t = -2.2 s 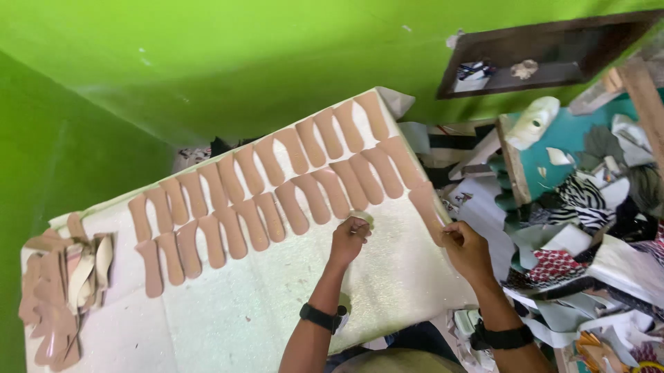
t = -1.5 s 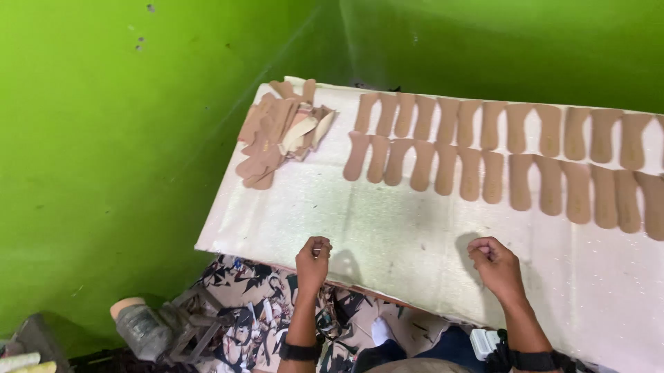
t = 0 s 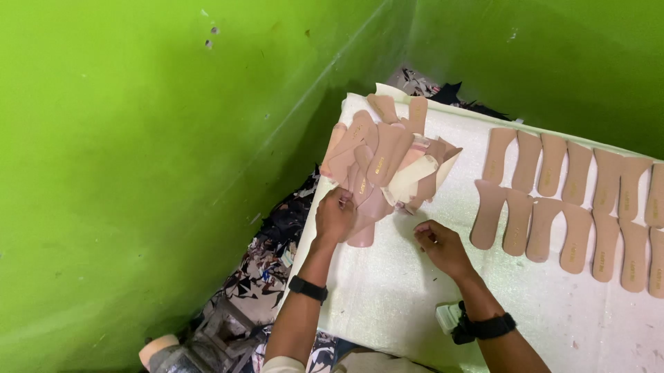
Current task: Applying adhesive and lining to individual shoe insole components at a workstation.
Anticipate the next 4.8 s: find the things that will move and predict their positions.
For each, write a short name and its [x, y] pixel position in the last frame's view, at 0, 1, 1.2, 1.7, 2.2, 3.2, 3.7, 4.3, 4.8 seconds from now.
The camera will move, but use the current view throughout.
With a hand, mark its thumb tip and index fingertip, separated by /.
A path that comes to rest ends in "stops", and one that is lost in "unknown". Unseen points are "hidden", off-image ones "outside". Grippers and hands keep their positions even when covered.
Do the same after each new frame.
tan insole with gold lettering: [387, 155] [388, 152] [394, 156] [399, 162] [402, 171] [418, 200] [421, 219] [425, 257] [501, 327]
tan insole with cream underside: [361, 174] [360, 142] [366, 141] [371, 148] [373, 155] [376, 188] [369, 187] [366, 210] [366, 210]
left hand: [349, 201]/[350, 197] [370, 167]/[363, 165] [367, 162]/[362, 164] [366, 167]/[363, 166] [368, 177]/[364, 179] [376, 187]/[370, 181] [380, 206]/[378, 202] [424, 238]/[424, 238] [526, 312]/[519, 317]
right hand: [418, 235]/[417, 234] [385, 171]/[392, 167] [385, 170]/[396, 165] [398, 173]/[399, 177] [403, 183]/[403, 188] [421, 208]/[428, 215] [430, 232]/[434, 226] [434, 282]/[430, 278] [506, 367]/[500, 363]

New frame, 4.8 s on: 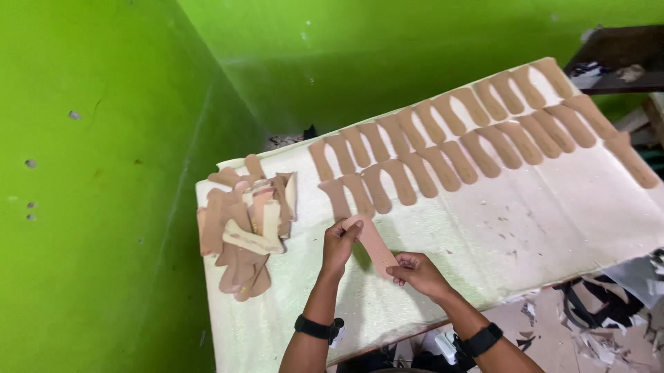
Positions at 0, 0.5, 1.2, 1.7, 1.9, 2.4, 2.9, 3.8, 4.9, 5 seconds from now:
tan insole with gold lettering: [375, 247] [494, 252] [558, 227] [590, 195] [593, 185] [604, 164] [597, 163] [606, 164] [620, 165] [620, 165]
left hand: [360, 223]/[362, 230] [484, 230]/[481, 222] [548, 198]/[543, 190] [573, 168]/[563, 159] [571, 160]/[564, 162] [588, 165]/[586, 162] [590, 169]/[582, 173] [595, 165]/[588, 172] [608, 163]/[601, 170] [608, 162]/[601, 170]
right hand: [389, 270]/[388, 271] [511, 283]/[507, 282] [573, 259]/[567, 259] [618, 223]/[611, 222] [618, 211]/[613, 209] [636, 189]/[633, 190] [631, 184]/[632, 182] [640, 190]/[635, 188] [648, 193]/[644, 186] [649, 193]/[645, 186]

